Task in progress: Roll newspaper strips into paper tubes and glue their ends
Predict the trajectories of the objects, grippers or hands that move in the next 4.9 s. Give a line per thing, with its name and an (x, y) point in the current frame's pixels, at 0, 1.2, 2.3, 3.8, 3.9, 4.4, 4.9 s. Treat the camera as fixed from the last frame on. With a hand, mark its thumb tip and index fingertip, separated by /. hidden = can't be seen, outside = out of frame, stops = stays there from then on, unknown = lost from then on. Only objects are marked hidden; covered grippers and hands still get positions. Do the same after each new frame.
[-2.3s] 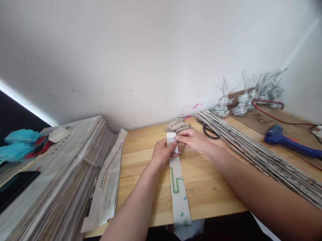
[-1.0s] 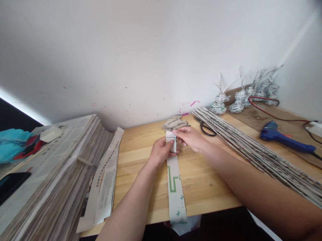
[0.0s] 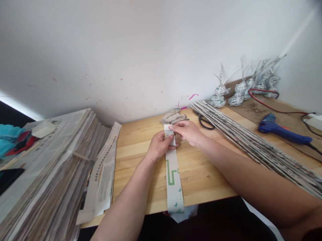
left hand: (177, 135)/(176, 134) (178, 134)/(176, 137) (176, 136)/(173, 139) (164, 127)/(168, 125) (165, 127)/(168, 125) stops
right hand: (168, 127)/(173, 130) (167, 129)/(172, 132) (168, 129)/(171, 135) (167, 132)/(169, 137) (167, 132)/(171, 138) (167, 131)/(171, 135) (167, 130)/(173, 136)

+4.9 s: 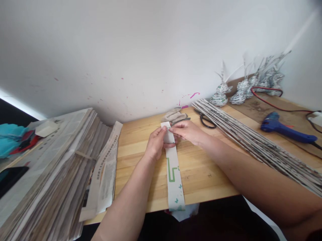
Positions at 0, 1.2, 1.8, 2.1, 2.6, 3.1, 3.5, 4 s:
right hand: (168, 129)/(174, 135) (167, 131)/(170, 135) (173, 124)/(173, 126) (181, 123)/(181, 121) (179, 122)/(183, 124) (171, 127)/(170, 132) (169, 132)/(170, 137) (168, 133)/(171, 137)

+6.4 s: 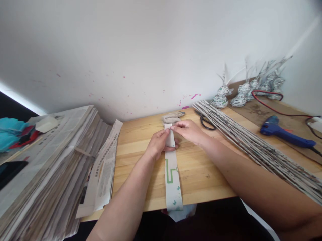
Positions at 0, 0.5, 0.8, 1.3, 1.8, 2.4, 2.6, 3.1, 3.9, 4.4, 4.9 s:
left hand: (171, 129)/(174, 132) (173, 131)/(176, 135) (174, 131)/(177, 135) (174, 132)/(178, 136) (177, 134)/(180, 136) (176, 133)/(175, 133) (176, 134)/(175, 134) (180, 135)/(177, 137) (181, 136)/(180, 139) (181, 136)/(183, 140) (181, 137)/(182, 140)

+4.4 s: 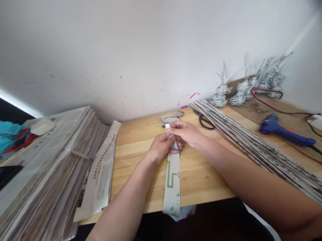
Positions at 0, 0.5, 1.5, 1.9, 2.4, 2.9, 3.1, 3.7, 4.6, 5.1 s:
white paper strip with green print: (173, 171) (172, 171) (174, 169) (173, 169) (172, 167) (171, 166) stops
left hand: (180, 136)/(181, 141) (179, 137)/(181, 140) (180, 137)/(181, 139) (179, 137)/(180, 141) (177, 136)/(179, 139) (176, 135)/(179, 139) (176, 136)/(179, 139) (175, 134)/(178, 137) (176, 133)/(176, 135) (178, 134)/(178, 135)
right hand: (166, 130)/(172, 131) (168, 124)/(169, 127) (167, 130)/(171, 132) (169, 124)/(170, 126) (168, 131)/(168, 135) (173, 123)/(173, 121) (177, 124)/(179, 123) (182, 118)/(182, 111) (168, 127)/(171, 131) (168, 126)/(173, 130)

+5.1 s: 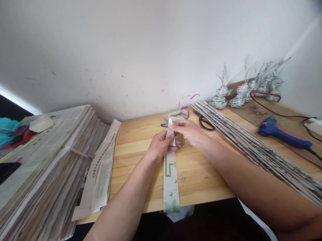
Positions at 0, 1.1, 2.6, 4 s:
white paper strip with green print: (170, 165) (171, 166) (177, 169) (177, 169)
left hand: (178, 134)/(178, 135) (180, 136)/(180, 140) (181, 137)/(183, 140) (188, 142)/(186, 145)

